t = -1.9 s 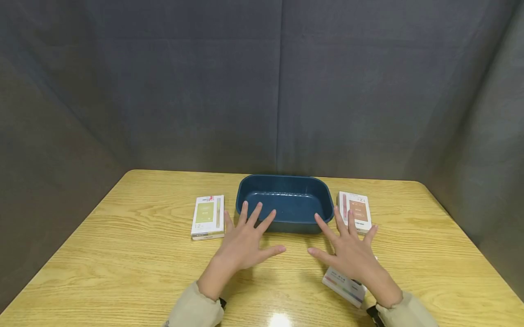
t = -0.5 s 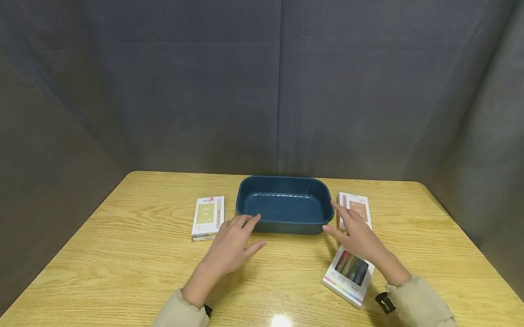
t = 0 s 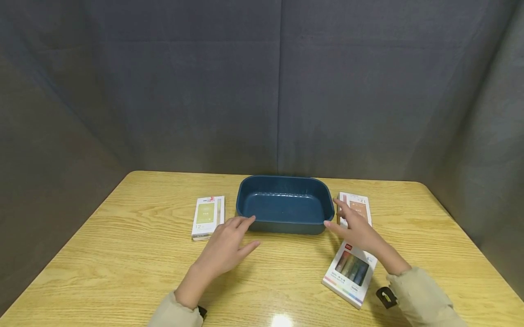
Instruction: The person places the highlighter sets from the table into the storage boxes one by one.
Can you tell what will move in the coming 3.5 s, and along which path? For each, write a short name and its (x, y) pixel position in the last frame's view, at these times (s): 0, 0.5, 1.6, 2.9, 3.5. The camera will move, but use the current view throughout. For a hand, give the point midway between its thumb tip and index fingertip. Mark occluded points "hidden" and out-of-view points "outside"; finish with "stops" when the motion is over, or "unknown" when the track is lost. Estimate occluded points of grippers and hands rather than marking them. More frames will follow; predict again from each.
left hand: (260, 226) (254, 228) (238, 222) (211, 212) (211, 213)

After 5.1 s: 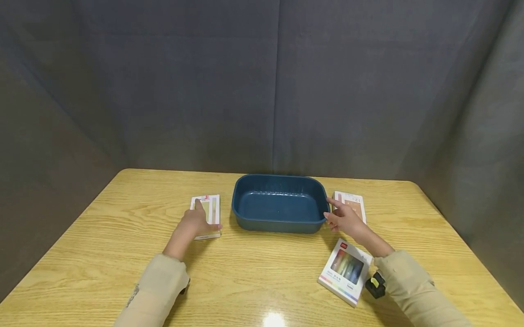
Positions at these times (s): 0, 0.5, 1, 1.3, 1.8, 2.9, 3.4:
white highlighter box with yellow-green label: (206, 216) (205, 215) (208, 214) (209, 213) (212, 210) (205, 202) (210, 189)
left hand: (212, 210) (211, 210) (213, 209) (214, 209) (210, 203) (200, 192) (202, 182)

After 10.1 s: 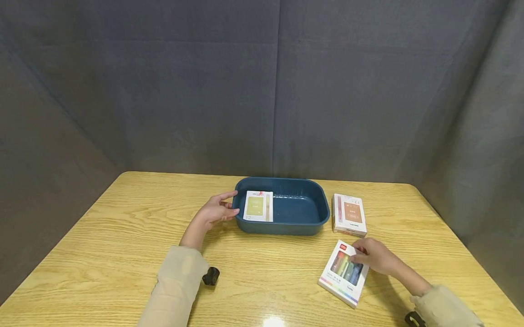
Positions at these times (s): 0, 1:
multicolor highlighter box with window: (345, 272) (337, 260)
right hand: (345, 252) (346, 236)

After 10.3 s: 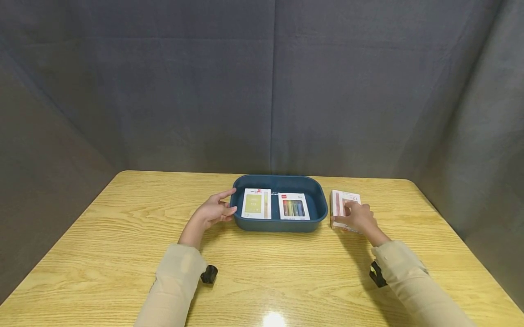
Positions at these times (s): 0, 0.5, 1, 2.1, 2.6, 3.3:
white highlighter box with pink-orange label: (346, 210) (346, 210) (345, 208) (344, 208) (347, 207) (353, 195)
right hand: (335, 212) (333, 214) (334, 210) (351, 202) (354, 200) (362, 189)

